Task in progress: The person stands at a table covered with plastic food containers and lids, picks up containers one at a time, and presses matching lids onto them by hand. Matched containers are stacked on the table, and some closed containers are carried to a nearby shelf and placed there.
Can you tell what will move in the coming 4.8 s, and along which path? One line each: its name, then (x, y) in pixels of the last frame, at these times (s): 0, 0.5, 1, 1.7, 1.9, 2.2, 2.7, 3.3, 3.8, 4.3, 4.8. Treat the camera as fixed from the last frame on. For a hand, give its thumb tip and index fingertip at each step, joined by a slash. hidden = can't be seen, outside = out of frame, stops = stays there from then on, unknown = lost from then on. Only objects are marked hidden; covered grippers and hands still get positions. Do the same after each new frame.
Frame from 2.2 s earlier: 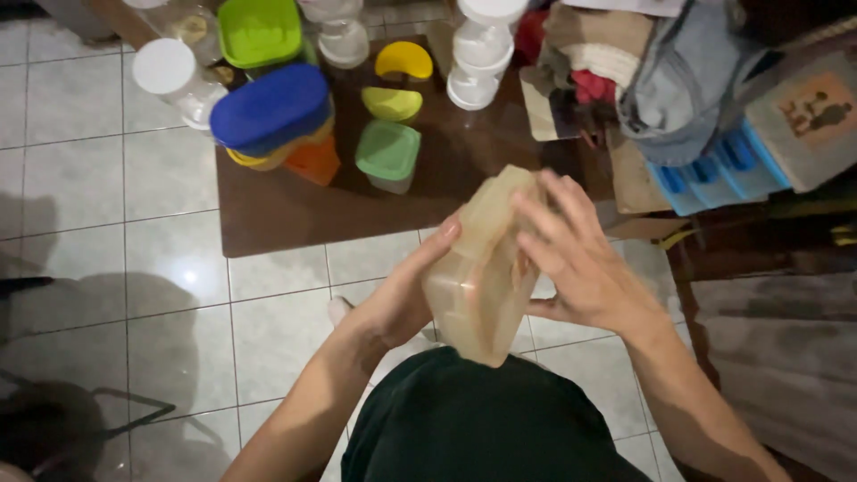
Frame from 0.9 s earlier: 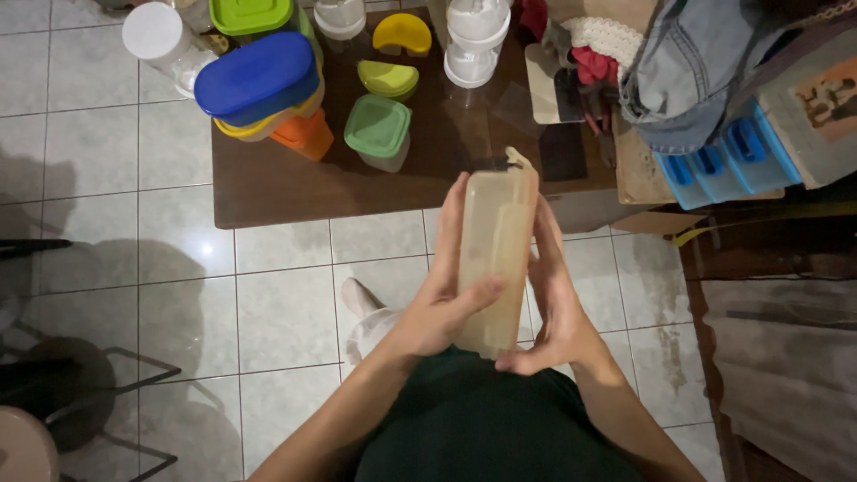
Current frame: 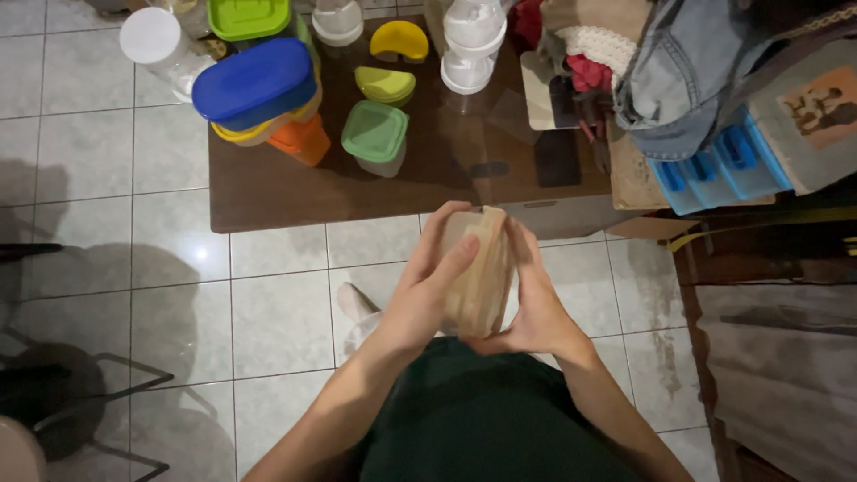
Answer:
translucent beige container with orange sticker: (478, 273) (450, 271) (264, 299) outside outside outside outside outside outside outside outside
left hand: (469, 241)/(471, 208) (428, 237)/(437, 210) (244, 292)/(222, 260) outside outside outside outside outside outside outside outside
right hand: (467, 341)/(504, 217) (446, 338)/(473, 217) (306, 354)/(258, 254) (73, 163)/(92, 178) (67, 98)/(90, 103) outside outside outside outside outside outside

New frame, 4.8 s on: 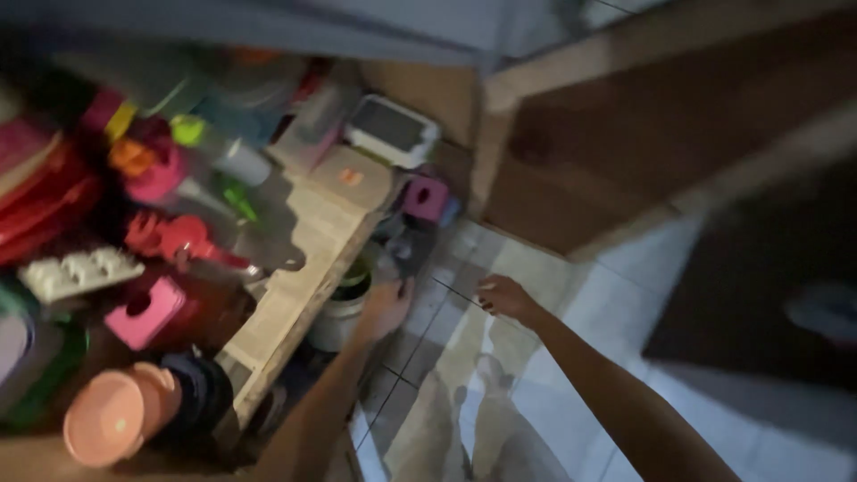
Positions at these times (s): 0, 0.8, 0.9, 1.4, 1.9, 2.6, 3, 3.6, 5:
square container with lime green lid: outside outside outside outside outside hidden outside (403, 342) (375, 104)
left hand: (410, 285)/(402, 295) outside outside outside outside outside outside (388, 360)/(387, 360) (432, 248)/(428, 249)
right hand: (472, 287)/(473, 284) outside outside outside outside unknown

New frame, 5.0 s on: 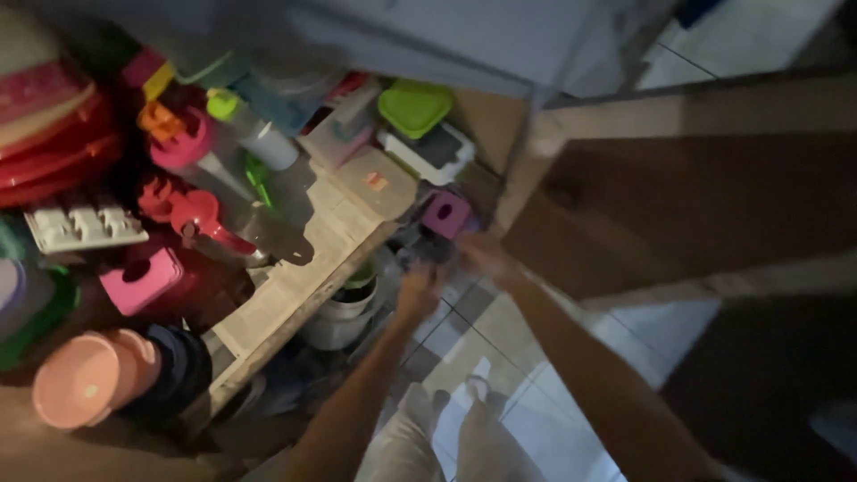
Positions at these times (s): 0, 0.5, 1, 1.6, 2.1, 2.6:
left hand: (444, 268)/(440, 268) outside outside outside outside unknown
right hand: (458, 249)/(456, 256) outside outside outside outside unknown

